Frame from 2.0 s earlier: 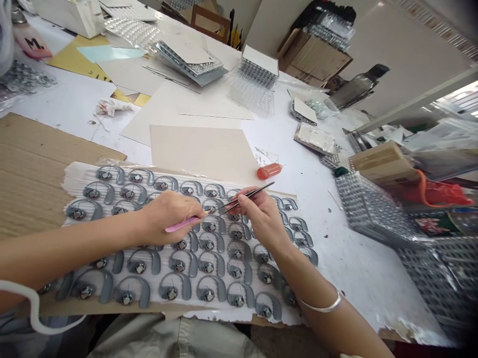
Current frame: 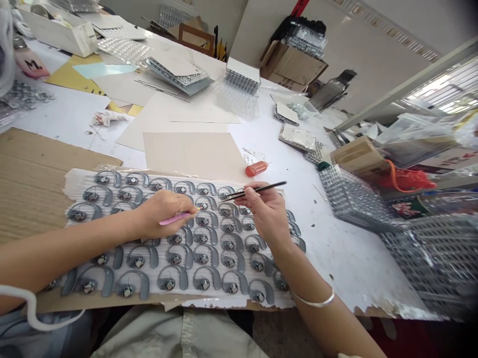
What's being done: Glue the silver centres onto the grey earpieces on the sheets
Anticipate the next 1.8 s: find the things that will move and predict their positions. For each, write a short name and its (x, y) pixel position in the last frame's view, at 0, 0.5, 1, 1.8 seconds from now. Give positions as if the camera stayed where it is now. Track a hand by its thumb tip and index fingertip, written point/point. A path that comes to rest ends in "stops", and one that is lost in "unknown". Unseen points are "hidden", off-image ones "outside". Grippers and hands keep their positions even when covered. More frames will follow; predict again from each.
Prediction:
black tweezers: (255, 191) (246, 194) (242, 186) (237, 188)
right hand: (246, 188)/(247, 188) (238, 195)/(241, 189) (229, 189)/(234, 186) (224, 190)/(230, 186)

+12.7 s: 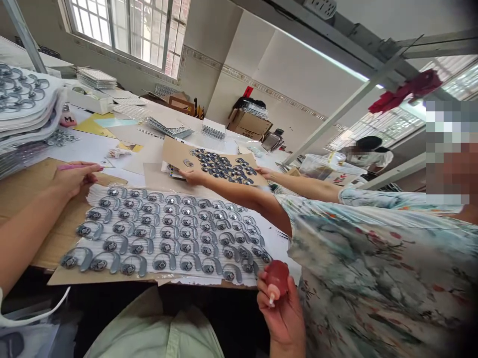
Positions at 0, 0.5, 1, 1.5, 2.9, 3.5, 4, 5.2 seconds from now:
pink pick tool: (76, 166) (102, 176) (129, 188) (159, 200) (174, 235) stops
red glue bottle: (276, 280) (267, 272) (254, 241) (256, 195) (208, 210) stops
right hand: (285, 277)/(268, 268) (274, 268)/(258, 261) (263, 233)/(246, 231) (264, 189)/(250, 191) (197, 210)/(202, 207) stops

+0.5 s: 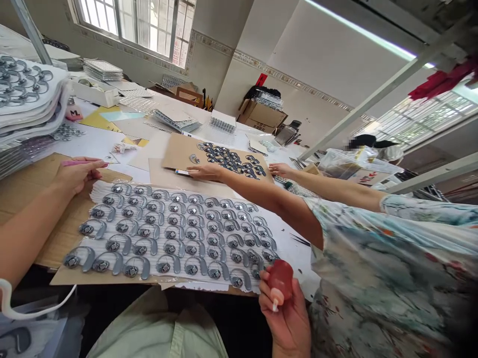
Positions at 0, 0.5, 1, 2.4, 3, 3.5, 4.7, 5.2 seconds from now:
pink pick tool: (103, 174) (131, 186) (162, 200) (178, 237) stops
red glue bottle: (280, 282) (266, 248) (271, 197) (215, 212) (212, 212) (214, 211) stops
right hand: (289, 280)/(270, 269) (277, 240)/(258, 236) (281, 191)/(264, 192) (204, 211)/(209, 208) stops

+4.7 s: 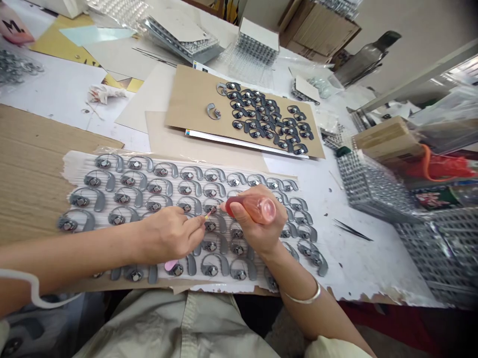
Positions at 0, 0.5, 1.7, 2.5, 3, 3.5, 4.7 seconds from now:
pink pick tool: (190, 239) (189, 238) (187, 237) (187, 236) (185, 234) (182, 230) (181, 222)
left hand: (197, 229)/(198, 230) (197, 229)/(199, 229) (197, 230)/(202, 229) (197, 228)/(198, 229) (194, 229)/(200, 227) (191, 223)/(199, 223) (193, 220)/(201, 221)

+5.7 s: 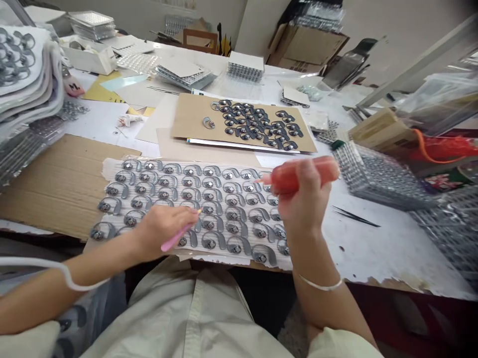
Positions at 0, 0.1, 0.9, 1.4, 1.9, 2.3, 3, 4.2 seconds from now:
pink pick tool: (180, 232) (188, 239) stops
red glue bottle: (302, 175) (274, 191) (233, 206) (233, 207) (233, 207) (233, 208) (240, 210) (238, 213)
left hand: (187, 222)/(199, 218) (189, 229)/(203, 225) (196, 227)/(202, 226) stops
right hand: (299, 160)/(288, 177) (267, 180)/(264, 185) (219, 204)/(225, 199) (218, 204)/(224, 199) (219, 205)/(225, 199) (218, 207)/(225, 200) (225, 207)/(231, 201) (224, 208)/(229, 206)

